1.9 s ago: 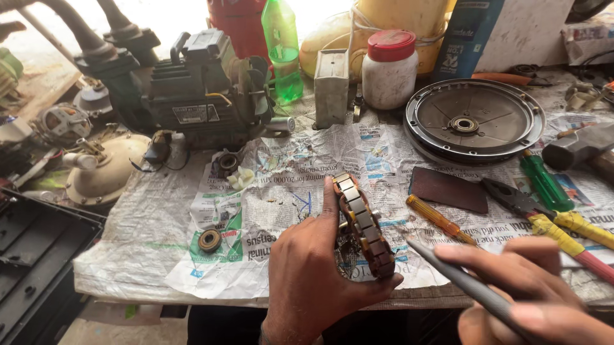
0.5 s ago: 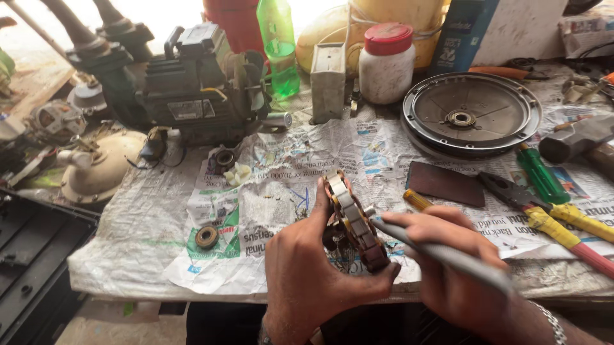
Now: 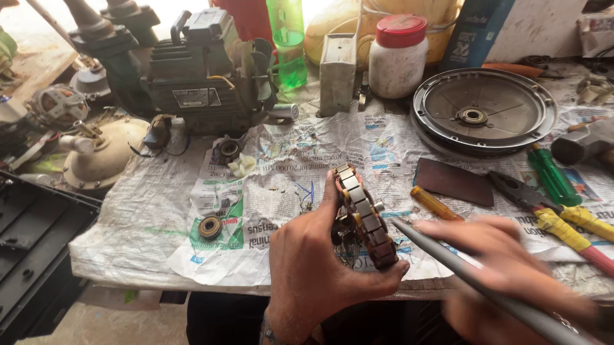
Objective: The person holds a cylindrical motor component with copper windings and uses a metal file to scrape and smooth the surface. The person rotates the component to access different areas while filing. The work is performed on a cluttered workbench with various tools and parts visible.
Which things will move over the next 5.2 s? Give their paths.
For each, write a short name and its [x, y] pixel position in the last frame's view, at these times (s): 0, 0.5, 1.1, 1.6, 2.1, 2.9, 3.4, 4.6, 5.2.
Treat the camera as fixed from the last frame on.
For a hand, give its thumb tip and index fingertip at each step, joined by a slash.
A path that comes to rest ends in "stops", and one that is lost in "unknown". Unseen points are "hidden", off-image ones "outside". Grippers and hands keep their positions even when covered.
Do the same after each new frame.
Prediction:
motor stator with copper windings: [365, 218] [362, 217] [356, 216] [351, 213] [357, 212] [351, 217] [352, 214] stops
gray metal file: [485, 282] [472, 284] [465, 284] [441, 262] [462, 276] [454, 274] [448, 260] [439, 264] [453, 272]
left hand: [404, 263]/[328, 174] [405, 263]/[335, 173] [399, 261]/[329, 173] [391, 255]/[323, 177] [397, 255]/[327, 174] [391, 249]/[355, 212] [393, 246]/[351, 203] [396, 268]/[336, 189] [396, 268]/[339, 194]
right hand: [452, 277]/[472, 258] [443, 280]/[421, 239] [456, 269]/[443, 243] [422, 255]/[430, 240] [428, 261]/[435, 260] [444, 276]/[416, 236] [444, 268]/[447, 249] [415, 252]/[431, 248] [427, 257]/[449, 253]

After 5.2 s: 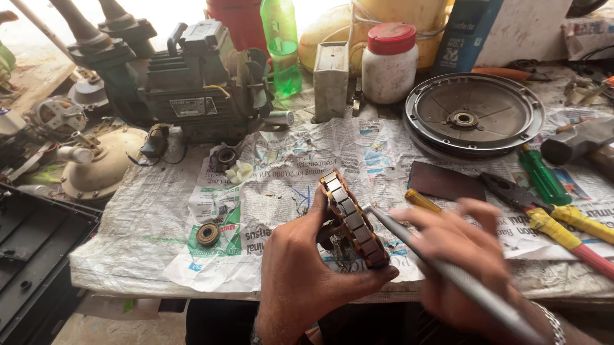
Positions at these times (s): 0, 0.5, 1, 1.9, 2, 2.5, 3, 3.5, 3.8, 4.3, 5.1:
gray metal file: [449, 273] [467, 291] [432, 244] [436, 261] [453, 285] [430, 263] [464, 295] [458, 278] [458, 277] [440, 269] [476, 295]
left hand: [394, 271]/[336, 199] [396, 271]/[347, 200] [393, 271]/[340, 204] [390, 265]/[335, 193] [394, 269]/[347, 204] [389, 266]/[339, 194] [388, 267]/[345, 210] [390, 267]/[352, 207] [391, 265]/[349, 202] [386, 268]/[335, 198] [384, 263]/[340, 208]
right hand: [424, 259]/[444, 255] [444, 265]/[441, 271] [408, 245]/[411, 229] [427, 270]/[420, 255] [443, 269]/[432, 247] [412, 257]/[426, 251] [440, 268]/[434, 265] [430, 267]/[454, 266] [432, 268]/[448, 258] [409, 252]/[423, 244] [458, 295]/[450, 262]

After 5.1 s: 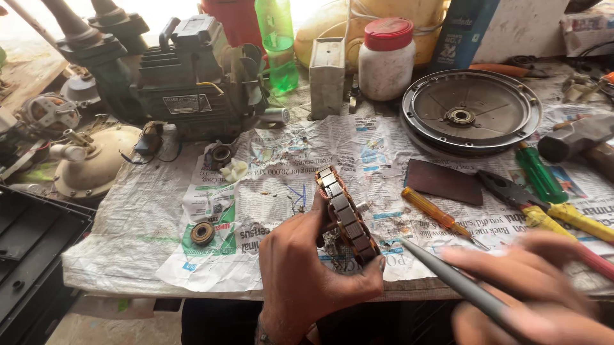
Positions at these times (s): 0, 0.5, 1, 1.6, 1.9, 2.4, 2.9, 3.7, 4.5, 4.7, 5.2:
gray metal file: [472, 292] [456, 275] [460, 286] [459, 283] [465, 286] [462, 277] [450, 262] [474, 281] [426, 251] [464, 295] [456, 283]
left hand: [380, 261]/[336, 206] [381, 257]/[341, 199] [376, 258]/[346, 210] [376, 251]/[348, 221] stops
right hand: [454, 293]/[446, 260] [426, 261]/[438, 256] [427, 282]/[433, 268] [455, 299]/[474, 263] [453, 292]/[427, 248] [457, 280]/[428, 241] [465, 291]/[434, 249] [446, 265]/[462, 250] [400, 245]/[409, 231] [454, 271]/[447, 248] [439, 272]/[458, 264]

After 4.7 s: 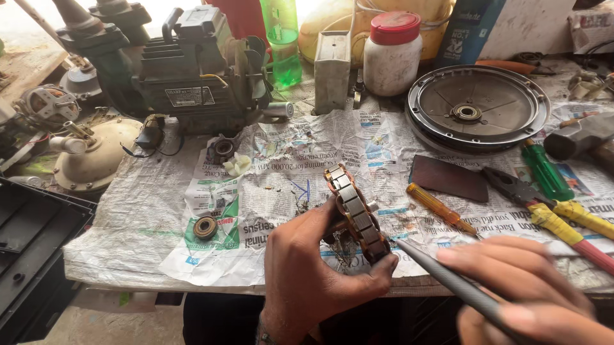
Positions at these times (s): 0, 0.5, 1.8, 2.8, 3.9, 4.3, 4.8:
gray metal file: [468, 291] [460, 280] [479, 286] [480, 276] [444, 251] [477, 279] [431, 235]
left hand: [391, 262]/[356, 212] [384, 259]/[353, 216] [388, 252]/[349, 218] [388, 254]/[357, 220] [392, 270]/[358, 221] [400, 274]/[347, 216] [390, 267]/[354, 226]
right hand: [458, 268]/[452, 245] [443, 269]/[463, 260] [467, 286]/[469, 246] [444, 266]/[457, 251] [417, 240]/[422, 228] [439, 251]/[442, 243] [417, 239]/[418, 225]

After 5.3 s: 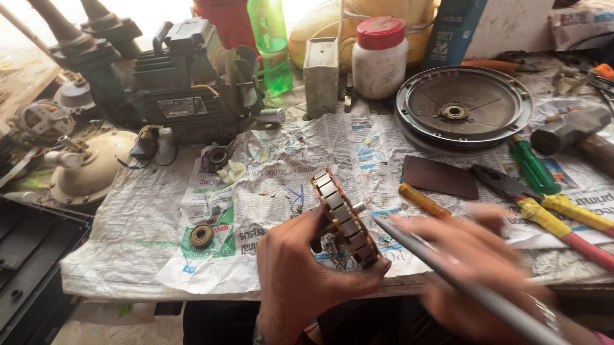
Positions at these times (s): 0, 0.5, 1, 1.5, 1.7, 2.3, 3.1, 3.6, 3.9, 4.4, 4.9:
gray metal file: [456, 278] [469, 287] [454, 268] [432, 264] [456, 283] [463, 282] [459, 271] [434, 251] [438, 252] [439, 279] [443, 273]
right hand: [429, 272]/[456, 269] [442, 254]/[433, 249] [414, 249]/[412, 235] [407, 254]/[413, 239] [435, 285]/[461, 260] [438, 280]/[462, 261] [440, 270]/[449, 255] [406, 248]/[419, 238] [401, 253]/[414, 242] [426, 267]/[449, 250] [430, 263]/[453, 250]

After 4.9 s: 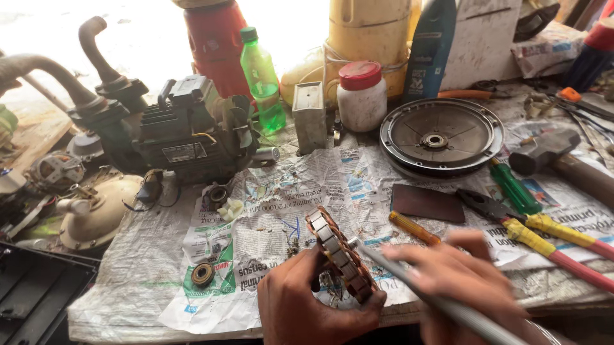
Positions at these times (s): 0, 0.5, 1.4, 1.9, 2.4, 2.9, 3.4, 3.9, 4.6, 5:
motor stator with copper windings: [342, 256] [340, 255] [343, 255] [346, 253] [339, 254] [331, 259] [338, 260] [338, 255] [303, 255] [310, 253]
gray metal file: [436, 298] [405, 278] [418, 289] [441, 294] [423, 281] [416, 304] [448, 300] [411, 279] [418, 296] [415, 308]
left hand: [380, 298]/[339, 258] [377, 295]/[340, 256] [375, 293]/[340, 253] [386, 294]/[344, 252] [384, 301]/[339, 257] [365, 305]/[336, 249] [376, 302]/[335, 262] [376, 295]/[334, 262] [332, 300]/[309, 242] [345, 302]/[308, 239]
right hand: [424, 289]/[443, 274] [391, 278]/[397, 268] [400, 291]/[398, 265] [425, 285]/[440, 269] [397, 273]/[406, 261] [388, 298]/[396, 286] [418, 283]/[429, 266] [384, 277]/[389, 261] [381, 274]/[391, 258] [373, 295]/[380, 279]

